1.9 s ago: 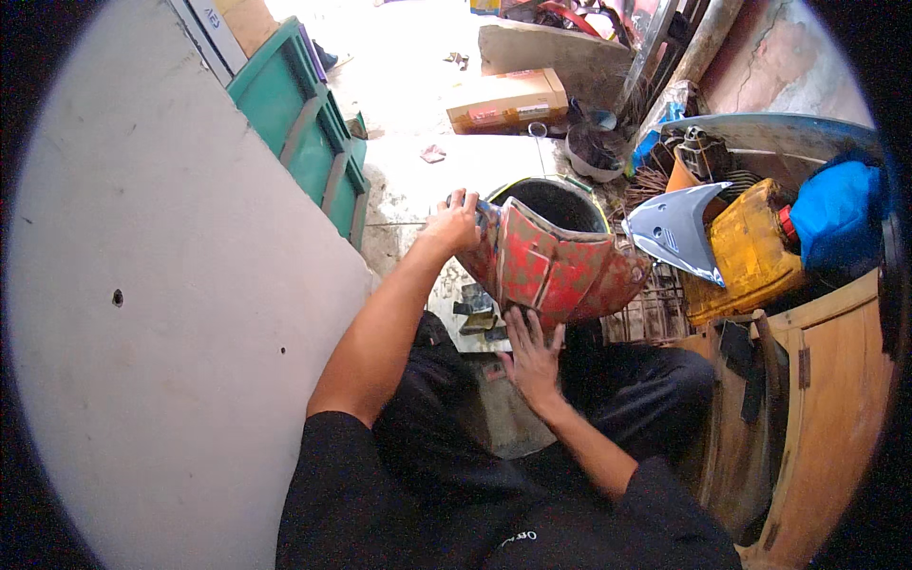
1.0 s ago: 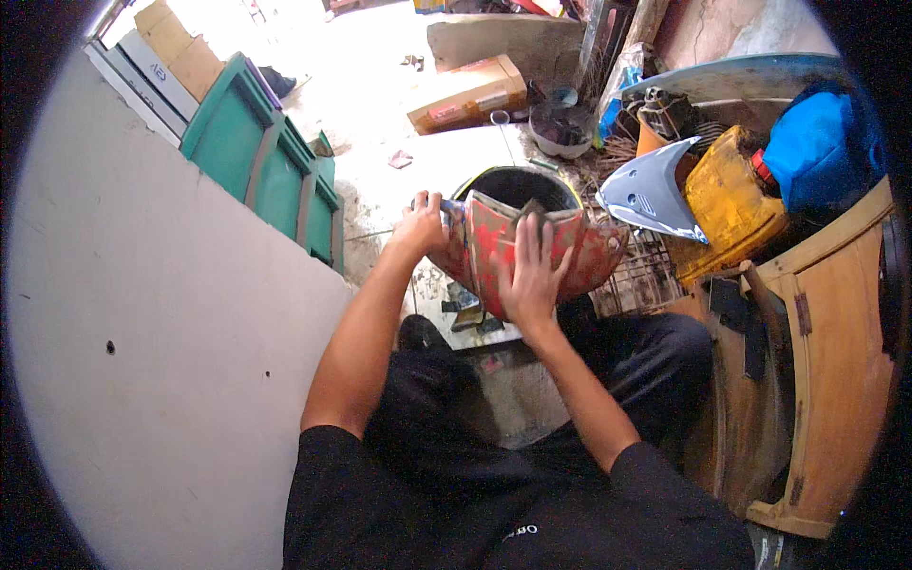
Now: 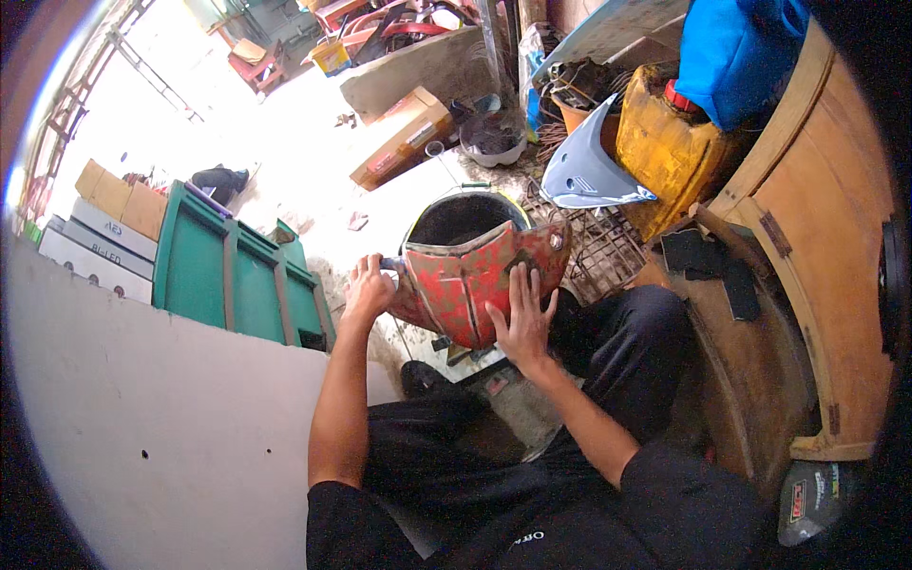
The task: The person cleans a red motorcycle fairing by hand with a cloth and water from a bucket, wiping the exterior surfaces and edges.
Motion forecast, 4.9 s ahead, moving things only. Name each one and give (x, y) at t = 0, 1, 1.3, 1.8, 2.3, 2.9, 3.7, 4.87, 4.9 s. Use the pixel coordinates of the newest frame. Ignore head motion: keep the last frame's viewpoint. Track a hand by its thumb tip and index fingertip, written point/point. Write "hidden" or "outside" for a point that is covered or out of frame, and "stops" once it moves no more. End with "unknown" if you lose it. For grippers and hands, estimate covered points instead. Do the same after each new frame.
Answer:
small dark sanding cloth: (523, 272) (519, 290) (515, 268) (509, 279) (477, 275) (495, 236) (500, 228) (448, 285) (448, 289)
right hand: (497, 295)/(522, 262) (488, 319)/(514, 282) (490, 298)/(514, 264) (481, 320)/(505, 284) (454, 315)/(474, 272) (456, 289)/(483, 247) (463, 277)/(479, 238) (439, 314)/(450, 274) (444, 315)/(455, 275)

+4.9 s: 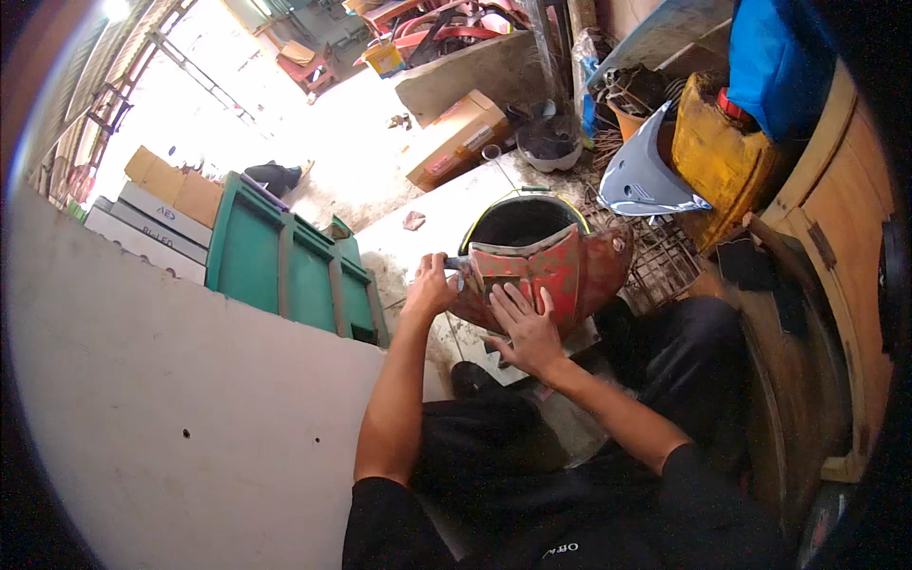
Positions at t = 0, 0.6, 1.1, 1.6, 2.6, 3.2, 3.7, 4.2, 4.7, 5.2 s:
small dark sanding cloth: (507, 292) (547, 269) (541, 328) (569, 317) (559, 332) (557, 315) (546, 293) (552, 275) (547, 284) (550, 312)
right hand: (502, 317)/(515, 279) (537, 308)/(554, 269) (529, 370)/(537, 329) (541, 363)/(565, 322) (534, 374)/(546, 335) (536, 361)/(545, 327) (529, 334)/(545, 295) (530, 315)/(551, 277) (526, 320)/(547, 282) (528, 337)/(553, 301)

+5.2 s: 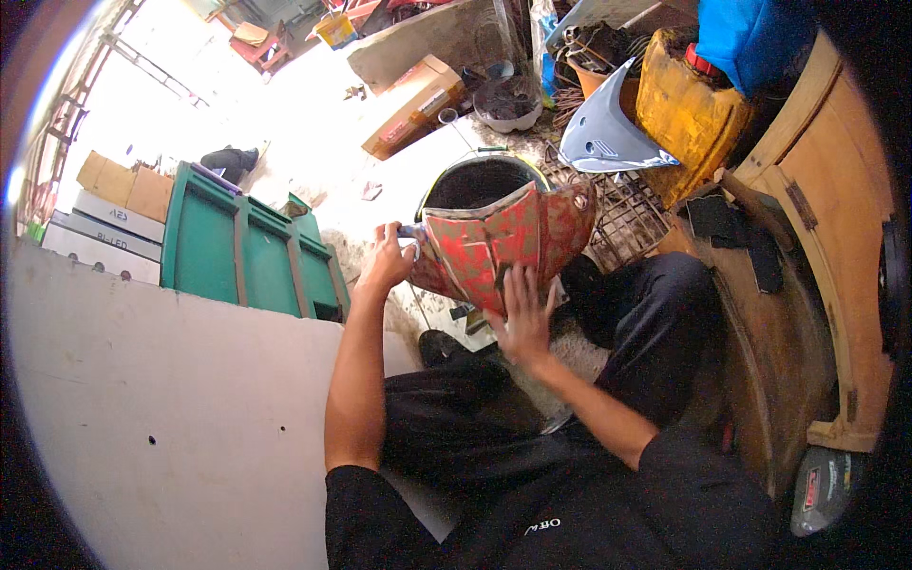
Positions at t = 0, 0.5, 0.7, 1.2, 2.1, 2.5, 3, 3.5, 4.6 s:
small dark sanding cloth: (513, 274) (520, 300) (518, 218) (515, 204) (521, 203) (493, 218) (494, 217) (481, 231) (478, 252)
right hand: (492, 300)/(515, 261) (499, 322)/(516, 286) (490, 266)/(514, 225) (498, 253)/(520, 213) (495, 262)/(515, 221) (481, 267)/(495, 221) (485, 244)/(495, 202) (473, 264)/(488, 215) (511, 277)/(473, 261)

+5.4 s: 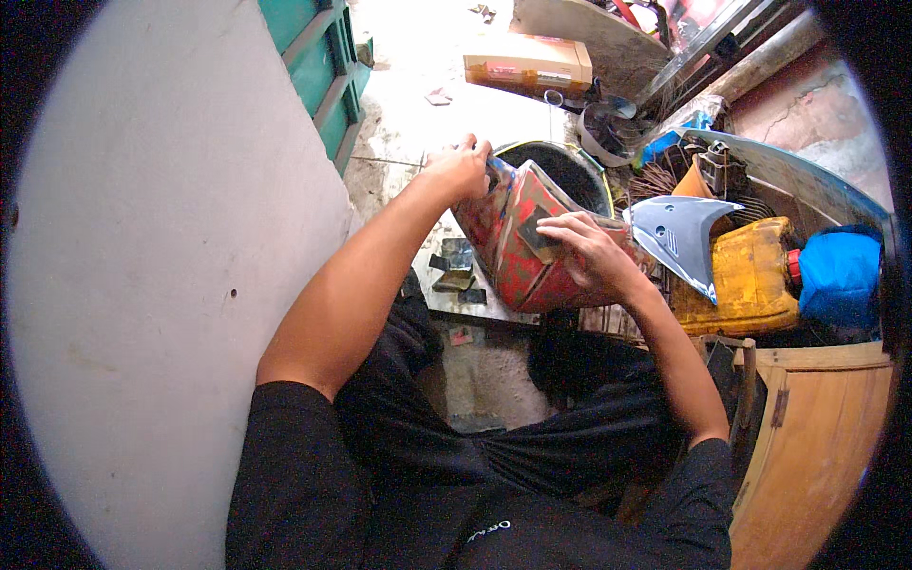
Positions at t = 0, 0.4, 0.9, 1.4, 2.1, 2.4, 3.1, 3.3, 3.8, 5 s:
red motorcycle fairing: (542, 245) (540, 246) (537, 247) (539, 246) (549, 248) (552, 249) (557, 248) (561, 248) (556, 249) (551, 245)
small dark sanding cloth: (540, 232) (552, 221) (503, 212) (525, 175) (561, 167) (530, 196) (535, 241) (537, 243) (539, 231) (519, 267)
right hand: (565, 258)/(543, 229) (564, 233)/(553, 214) (527, 219)/(511, 206) (533, 196)/(523, 184) (566, 181)/(564, 173) (533, 204)/(530, 197) (537, 247)/(531, 241) (534, 251)/(529, 245) (538, 235)/(535, 229) (543, 255)/(524, 236)

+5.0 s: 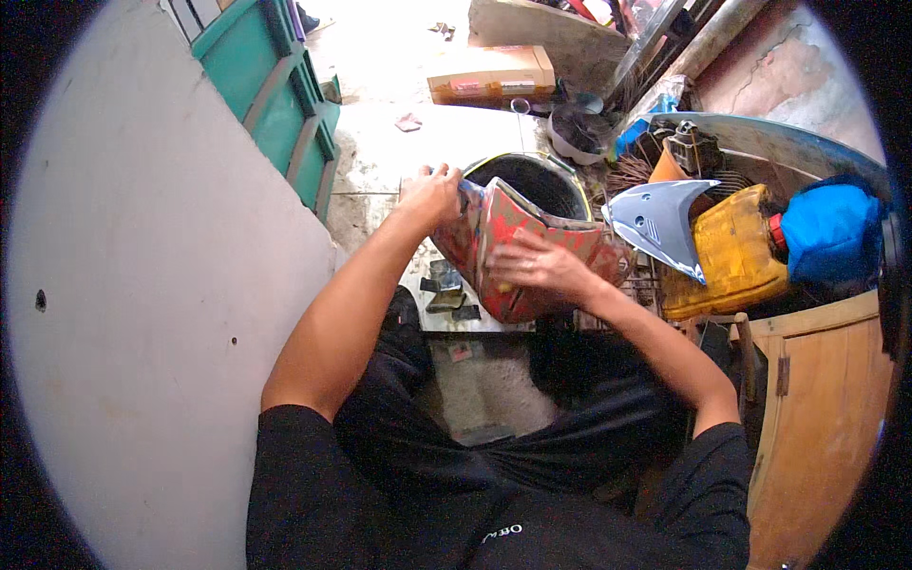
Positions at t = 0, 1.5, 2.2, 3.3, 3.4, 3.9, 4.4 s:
small dark sanding cloth: (503, 279) (503, 305) (478, 276) (536, 274) (536, 272) (517, 306) (522, 304)
left hand: (452, 200)/(453, 176) (461, 205)/(466, 173) (464, 203)/(465, 167) (470, 199)/(461, 172) (467, 198)/(457, 170) (465, 207)/(460, 173) (465, 211)/(462, 173)
right hand: (525, 265)/(504, 250) (525, 294)/(500, 287) (500, 275)/(478, 271) (543, 292)/(541, 266) (537, 291)/(535, 268) (524, 315)/(520, 294) (522, 325)/(518, 303)

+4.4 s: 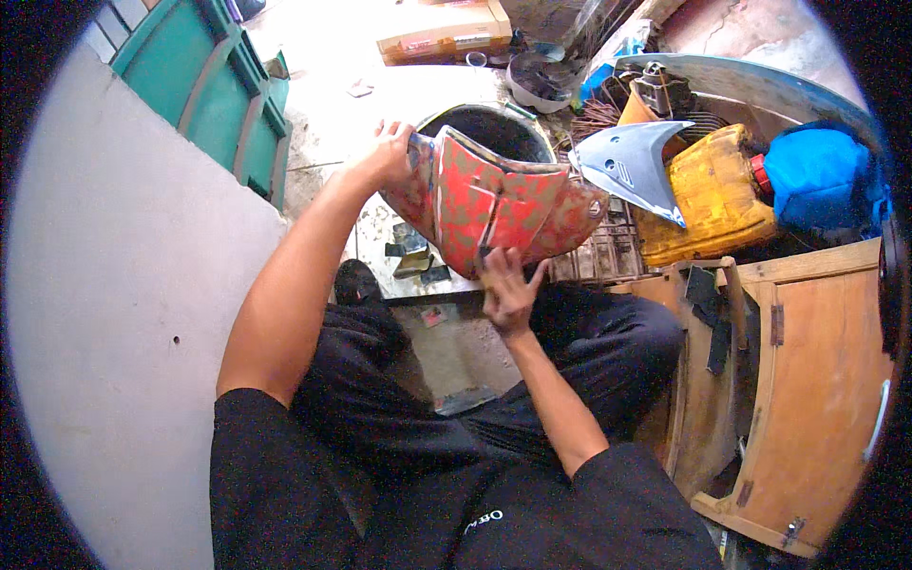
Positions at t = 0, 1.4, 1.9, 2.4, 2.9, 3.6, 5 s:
small dark sanding cloth: (486, 258) (554, 219) (550, 218) (546, 230) (540, 243) (583, 208) (509, 219)
left hand: (416, 167)/(409, 129) (400, 154)/(406, 127) (406, 153)/(405, 129) (405, 156)/(407, 131) (397, 158)/(406, 128) (404, 153)/(405, 129) (406, 157)/(409, 134)
right hand: (489, 280)/(482, 257) (541, 228)/(551, 210) (535, 234)/(544, 214) (531, 244)/(542, 224) (521, 255)/(534, 234) (568, 220)/(582, 206) (506, 236)/(510, 210)

